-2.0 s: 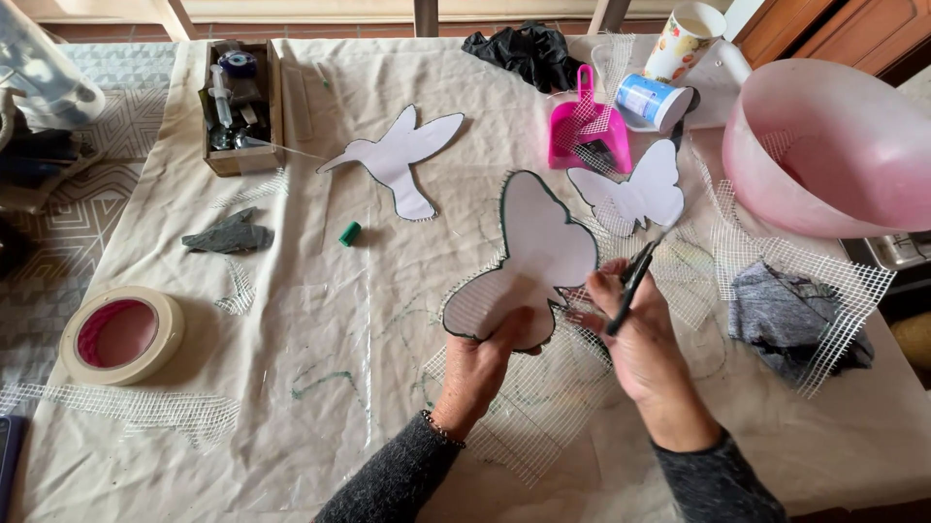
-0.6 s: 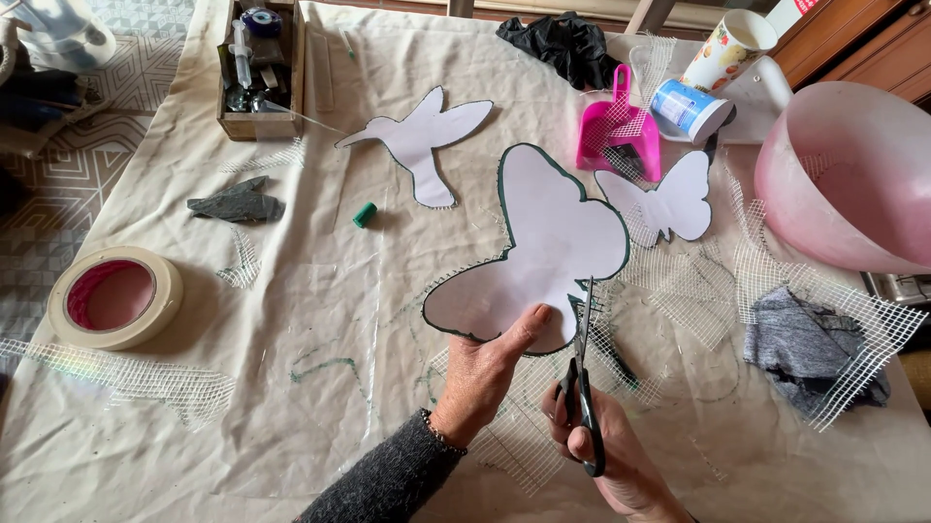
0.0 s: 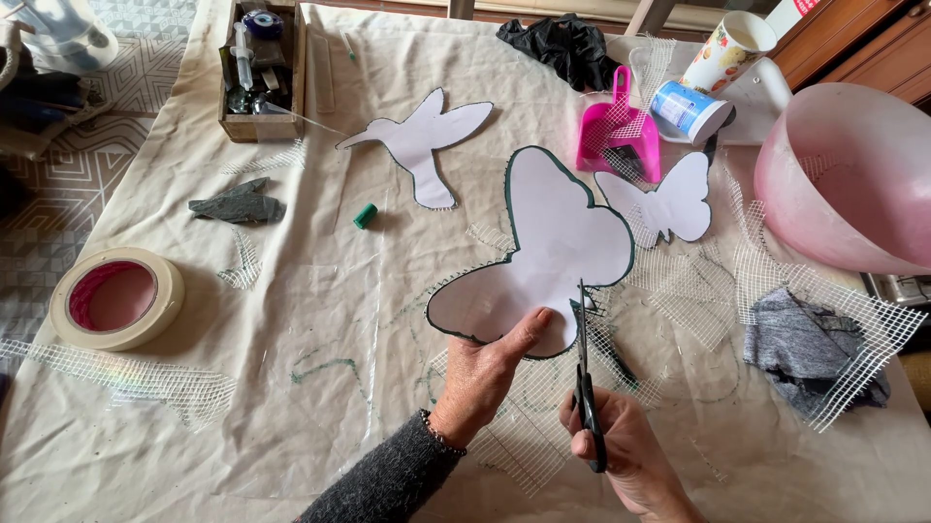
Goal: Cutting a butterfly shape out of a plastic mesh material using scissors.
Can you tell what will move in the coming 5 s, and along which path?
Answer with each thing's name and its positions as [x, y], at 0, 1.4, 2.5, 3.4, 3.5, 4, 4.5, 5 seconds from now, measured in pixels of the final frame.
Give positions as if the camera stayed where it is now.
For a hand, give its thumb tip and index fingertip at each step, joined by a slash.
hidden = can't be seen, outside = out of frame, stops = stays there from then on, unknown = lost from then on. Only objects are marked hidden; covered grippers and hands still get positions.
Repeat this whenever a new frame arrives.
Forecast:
large paper butterfly template with mesh backing: [538, 261] [552, 270] [566, 271] [573, 279] [581, 282] [553, 358] [534, 352] [528, 338]
black-handled scissors: [585, 375] [592, 376] [622, 371] [703, 303] [715, 293] [636, 310] [671, 373] [631, 399]
left hand: [541, 315]/[538, 306] [549, 325]/[546, 311] [537, 327]/[541, 304] [563, 342]/[560, 314] [560, 357]/[568, 322] [568, 348]/[582, 336] [549, 335]/[556, 319] [549, 332]/[548, 315]
right hand: [574, 443]/[580, 432] [615, 447]/[581, 431] [643, 444]/[636, 426] [618, 329]/[651, 317] [628, 329]/[660, 308] [608, 372]/[622, 331] [700, 442]/[635, 389] [669, 468]/[647, 439]

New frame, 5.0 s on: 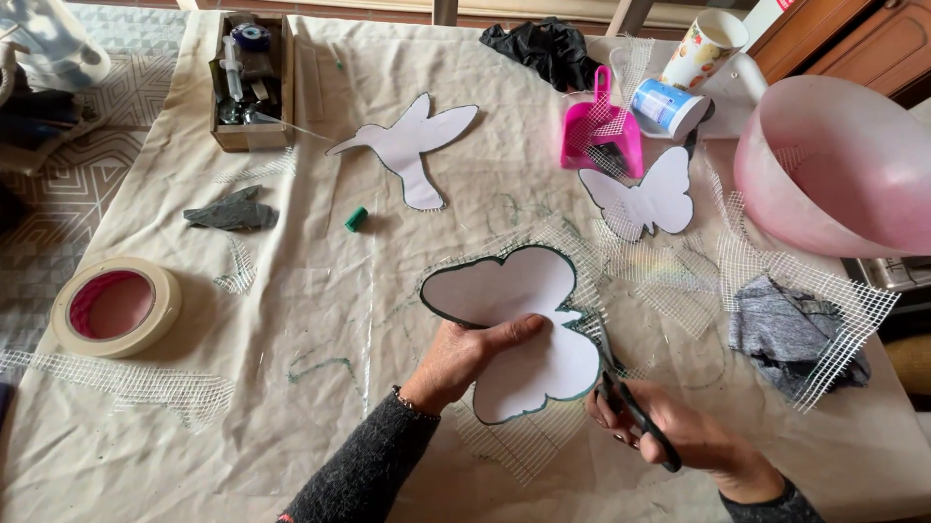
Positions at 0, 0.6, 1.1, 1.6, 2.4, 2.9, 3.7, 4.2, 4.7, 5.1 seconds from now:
large paper butterfly template with mesh backing: [516, 330] [516, 329] [525, 344] [520, 342] [518, 344] [525, 341] [543, 358] [543, 358] [546, 352] [528, 337]
black-handled scissors: [617, 386] [634, 384] [611, 388] [597, 394] [593, 392] [599, 392] [590, 414] [587, 415] [592, 412] [653, 408]
left hand: [536, 323]/[536, 307] [535, 321]/[534, 295] [548, 342]/[549, 315] [542, 338]/[543, 318] [541, 342]/[539, 299] [546, 333]/[546, 316] [560, 343]/[558, 335] [561, 343]/[558, 333] [560, 338]/[561, 334] [549, 329]/[549, 327]
right hand: [652, 449]/[634, 426] [661, 458]/[644, 417] [626, 447]/[632, 418] [628, 455]/[599, 445] [616, 449]/[614, 429] [611, 439]/[575, 433] [591, 422]/[567, 420] [583, 428]/[564, 431] [584, 413]/[568, 417] [687, 488]/[650, 412]

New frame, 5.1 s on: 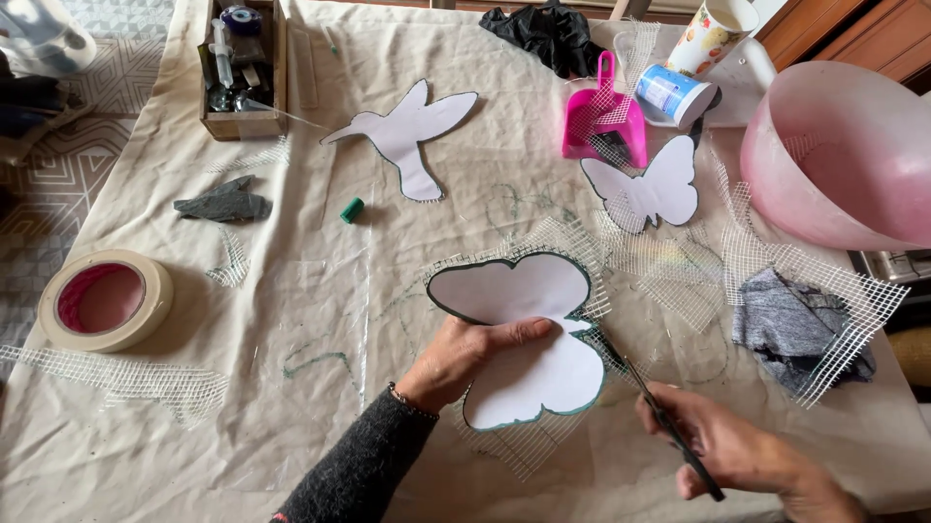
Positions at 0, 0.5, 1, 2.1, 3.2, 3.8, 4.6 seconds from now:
large paper butterfly template with mesh backing: [524, 334] [530, 353] [532, 350] [532, 352] [529, 348] [547, 355] [554, 367]
black-handled scissors: [652, 402] [654, 380] [645, 375] [632, 374] [616, 393] [612, 417] [581, 447]
left hand: [545, 326]/[546, 323] [557, 351]/[555, 332] [556, 345]/[555, 297] [549, 358]/[556, 339] [553, 341]/[555, 315] [569, 342]/[567, 331] [577, 352]/[576, 337]
right hand: [686, 484]/[648, 406] [684, 470]/[683, 394] [672, 456]/[689, 389] [663, 448]/[685, 386] [631, 460]/[587, 412] [619, 436]/[562, 404] [581, 443]/[559, 407]

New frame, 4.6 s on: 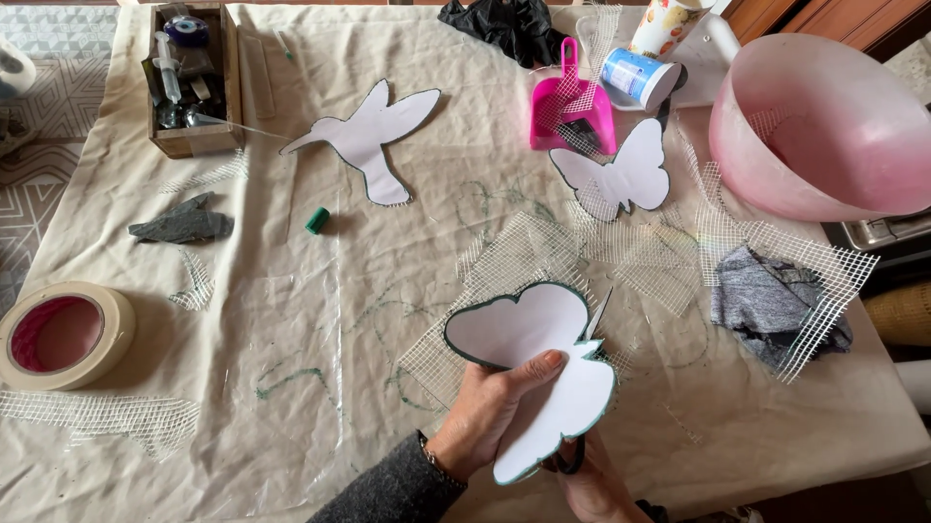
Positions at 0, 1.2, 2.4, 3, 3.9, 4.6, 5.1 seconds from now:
large paper butterfly template with mesh backing: [535, 370] [535, 367] [541, 381] [538, 380] [528, 391] stops
black-handled scissors: [573, 443] [575, 444] [615, 403] [614, 395] [618, 397] [620, 397] [634, 410]
left hand: [556, 355]/[557, 337] [556, 350]/[554, 330] [566, 370]/[568, 349] [563, 371]/[565, 348] [557, 387]/[561, 356] [556, 391]/[560, 360] [554, 401]/[561, 367]
right hand: [572, 440]/[549, 403] [573, 441]/[563, 411] [616, 456]/[581, 404] [612, 457]/[580, 417] [636, 455]/[624, 447] [637, 464]/[630, 453] [655, 471]/[650, 457]

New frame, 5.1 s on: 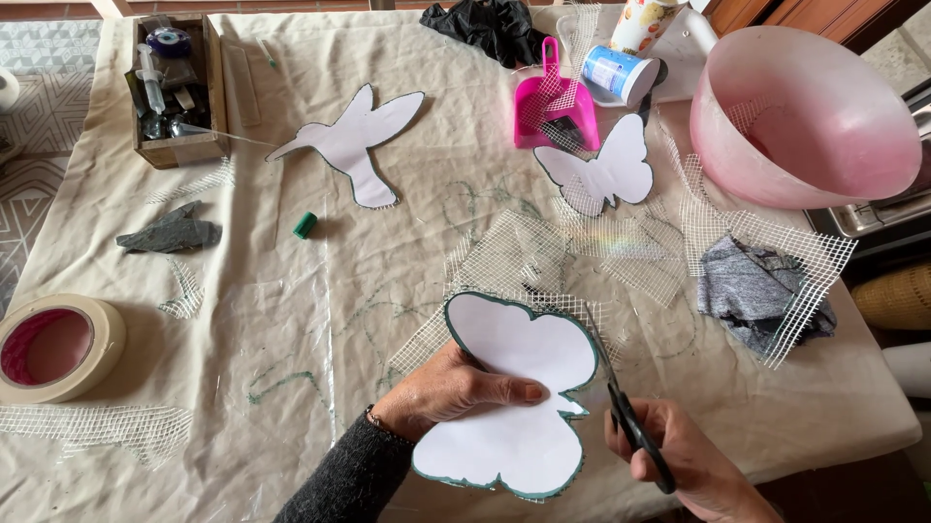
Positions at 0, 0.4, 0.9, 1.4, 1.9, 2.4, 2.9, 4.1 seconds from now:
large paper butterfly template with mesh backing: [511, 392] [511, 397] [506, 401] [507, 408] [505, 411] [508, 419] [508, 420] [511, 435]
black-handled scissors: [620, 402] [617, 397] [625, 401] [623, 405] [621, 404] [615, 410] [611, 407] [626, 326]
left hand: [538, 396]/[546, 363] [538, 403]/[546, 368] [533, 407]/[545, 368] [533, 419]/[547, 379] [532, 421]/[549, 380] [534, 433]/[550, 393] [531, 432]/[549, 391] [531, 449]/[551, 414]
right hand: [640, 462]/[638, 448] [643, 459]/[632, 436] [637, 475]/[656, 440] [641, 468]/[648, 442] [635, 473]/[649, 444] [630, 475]/[637, 447] [625, 476]/[635, 449] [549, 391]/[560, 331]

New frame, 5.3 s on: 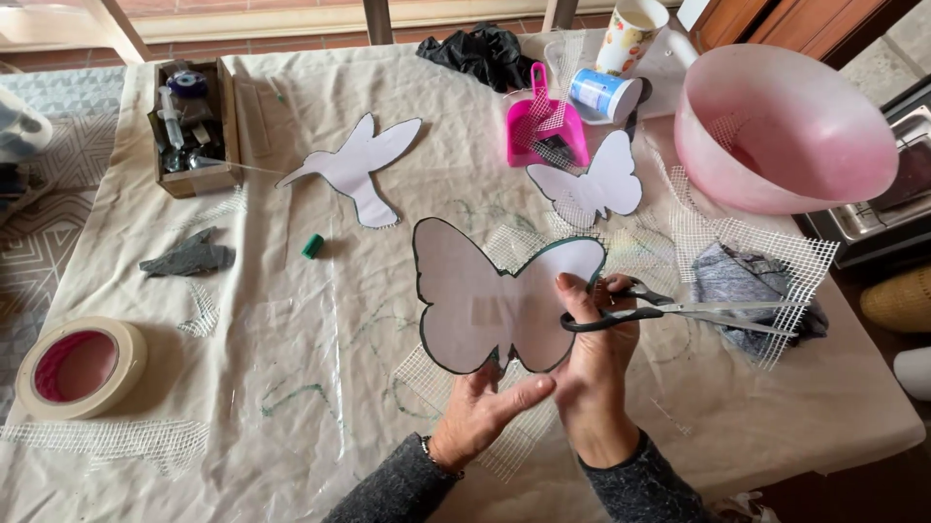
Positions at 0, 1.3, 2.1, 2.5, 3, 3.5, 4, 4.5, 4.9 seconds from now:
large paper butterfly template with mesh backing: [506, 302] [457, 300] [463, 305] [466, 306] [460, 301] [471, 304] [475, 303] [481, 302] [489, 306]
black-handled scissors: [659, 308] [608, 428] [550, 383] [552, 383] [548, 397] [553, 380] [559, 381] [568, 385] [569, 379]
left hand: [546, 388]/[536, 339] [476, 329]/[483, 323] [484, 331]/[489, 321] [485, 332]/[493, 324] [479, 329]/[487, 320] [489, 331]/[494, 321] [489, 331]/[496, 321] [491, 335]/[496, 323] [495, 338]/[500, 326]
right hand: [572, 288]/[606, 292] [591, 418]/[571, 412] [539, 447]/[538, 415] [540, 446]/[535, 417] [548, 455]/[527, 424] [551, 441]/[534, 417] [557, 444]/[549, 422] [569, 448]/[576, 435] [569, 443]/[575, 425]

